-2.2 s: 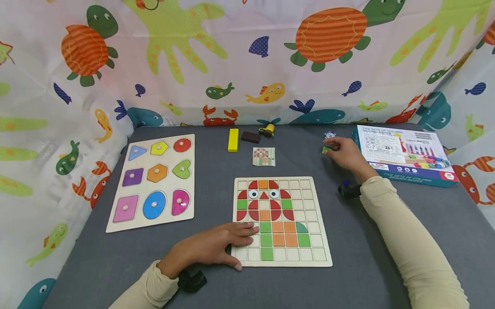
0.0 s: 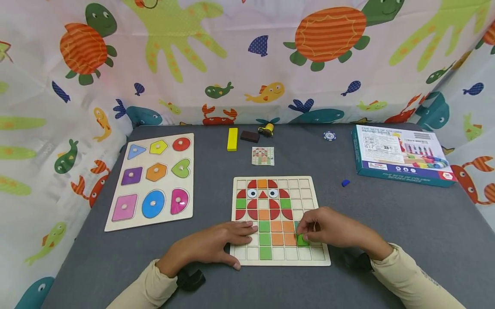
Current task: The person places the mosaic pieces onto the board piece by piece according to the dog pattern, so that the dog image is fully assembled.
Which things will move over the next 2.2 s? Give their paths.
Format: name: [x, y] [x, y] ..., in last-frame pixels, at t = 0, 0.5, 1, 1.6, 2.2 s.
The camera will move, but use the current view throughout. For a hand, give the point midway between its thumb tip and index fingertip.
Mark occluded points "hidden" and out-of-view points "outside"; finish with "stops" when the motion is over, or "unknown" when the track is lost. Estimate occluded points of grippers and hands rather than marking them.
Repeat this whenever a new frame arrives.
green square mosaic tile: [302, 240] [304, 252] stops
small blue mosaic piece: [346, 183] [346, 183] [342, 186] [338, 189] [321, 211]
right hand: [302, 235] [301, 247] [330, 191] [338, 189] [319, 210]

